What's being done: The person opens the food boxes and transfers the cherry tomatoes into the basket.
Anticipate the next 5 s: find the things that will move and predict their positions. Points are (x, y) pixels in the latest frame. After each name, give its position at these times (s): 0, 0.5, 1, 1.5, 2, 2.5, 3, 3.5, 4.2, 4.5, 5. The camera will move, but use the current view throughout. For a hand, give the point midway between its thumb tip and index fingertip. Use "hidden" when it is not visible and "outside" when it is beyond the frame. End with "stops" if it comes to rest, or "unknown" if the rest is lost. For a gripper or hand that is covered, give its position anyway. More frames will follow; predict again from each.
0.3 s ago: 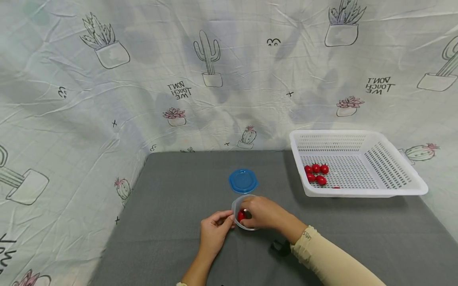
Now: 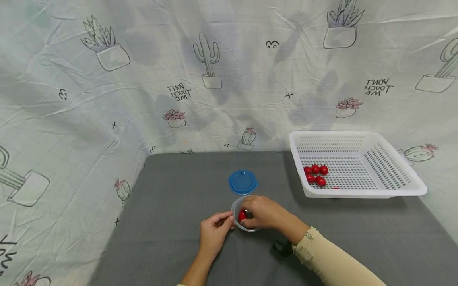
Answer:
red cherry tomato: (243, 214) (243, 212) (253, 195) (295, 167) (323, 164) (323, 168) (326, 183) stops
right hand: (240, 220) (240, 216) (251, 199) (295, 170) (321, 167) (323, 176) (322, 177) (320, 172) (270, 183) (251, 211) (251, 225)

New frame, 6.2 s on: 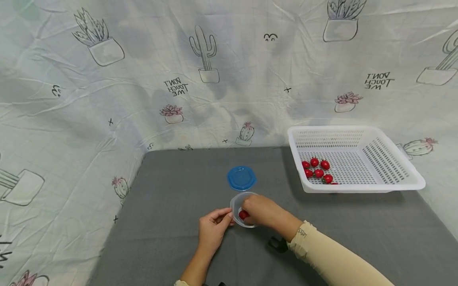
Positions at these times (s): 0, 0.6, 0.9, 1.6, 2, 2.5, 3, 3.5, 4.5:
red cherry tomato: (244, 214) (242, 214) (242, 214) (252, 199) (277, 174) (305, 157) (316, 160) (315, 162) (312, 167)
right hand: (246, 220) (240, 218) (239, 218) (248, 204) (274, 176) (305, 159) (316, 162) (315, 168) (313, 159)

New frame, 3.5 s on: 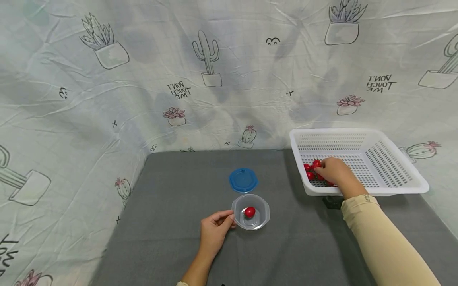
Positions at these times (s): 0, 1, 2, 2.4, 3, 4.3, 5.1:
red cherry tomato: (250, 212) (250, 212) (250, 212) (250, 212) (247, 213) (247, 208) (313, 161)
right hand: (317, 170) (316, 162) (254, 192) (244, 210) (248, 217) (243, 212) (310, 163)

